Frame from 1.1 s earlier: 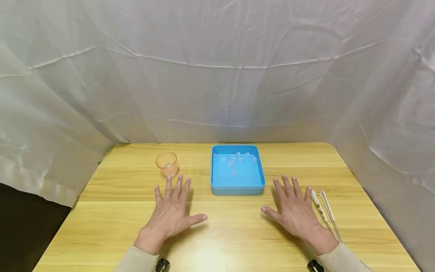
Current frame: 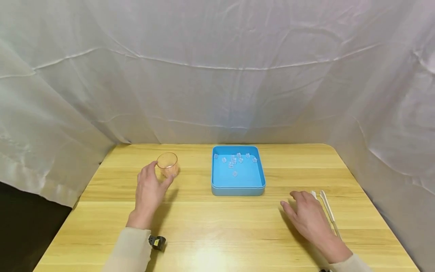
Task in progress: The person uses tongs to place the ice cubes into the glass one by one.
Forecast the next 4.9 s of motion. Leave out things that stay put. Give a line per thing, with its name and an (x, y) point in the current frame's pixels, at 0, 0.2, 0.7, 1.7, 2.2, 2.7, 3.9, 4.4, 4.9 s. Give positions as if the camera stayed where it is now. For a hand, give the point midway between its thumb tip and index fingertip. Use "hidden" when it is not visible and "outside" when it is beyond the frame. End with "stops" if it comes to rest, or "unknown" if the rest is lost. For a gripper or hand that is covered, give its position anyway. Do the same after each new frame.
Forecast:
clear orange-tinted glass: (168, 165) (168, 165) (168, 164) (171, 167) (174, 172) (180, 182) (207, 204) (215, 208) (215, 207)
white tongs: (329, 213) (329, 213) (329, 213) (329, 213) (321, 201) (324, 205) (321, 204) stops
left hand: (166, 169) (163, 165) (167, 161) (171, 165) (175, 170) (181, 181) (209, 203) (216, 208) (216, 207)
right hand: (289, 198) (294, 201) (303, 203) (316, 209) (331, 221) (331, 229) (333, 229) stops

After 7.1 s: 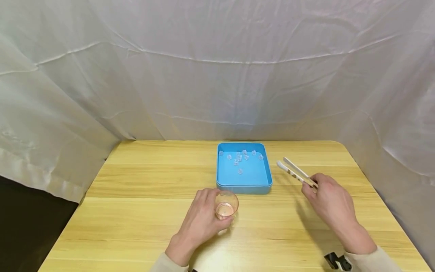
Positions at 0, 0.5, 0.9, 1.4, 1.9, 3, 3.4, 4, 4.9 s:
white tongs: (299, 175) (268, 170) (259, 173) (254, 173) (253, 175) (254, 176) (257, 174) (259, 177) (245, 199)
clear ice cube: (240, 172) (240, 172) (240, 172) hidden hidden (240, 171) (242, 169) (240, 169) (223, 193)
right hand: (308, 184) (279, 178) (271, 181) (267, 181) (265, 182) (266, 182) (269, 182) (272, 183) (260, 206)

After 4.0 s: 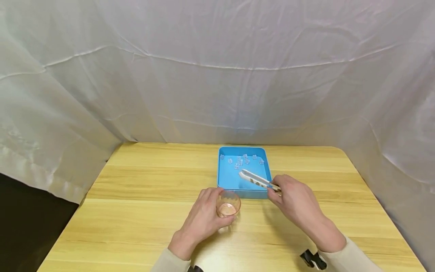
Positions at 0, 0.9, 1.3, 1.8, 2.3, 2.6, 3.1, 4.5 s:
white tongs: (260, 181) (246, 203) (246, 204) (246, 203) (246, 203) (246, 205) (254, 195) (254, 168)
clear ice cube: (241, 173) (224, 197) (224, 197) (224, 197) hidden hidden hidden hidden
right hand: (273, 188) (260, 211) (260, 211) (260, 211) (261, 211) (260, 211) (267, 203) (265, 174)

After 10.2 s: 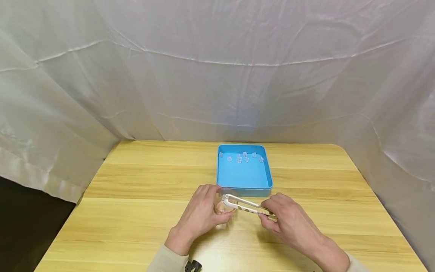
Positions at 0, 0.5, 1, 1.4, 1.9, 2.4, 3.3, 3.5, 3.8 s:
white tongs: (249, 206) (249, 206) (249, 206) (249, 206) (249, 206) (249, 206) (257, 166) (258, 162) (258, 161)
right hand: (262, 213) (263, 213) (263, 214) (263, 213) (263, 214) (263, 213) (268, 173) (269, 170) (271, 169)

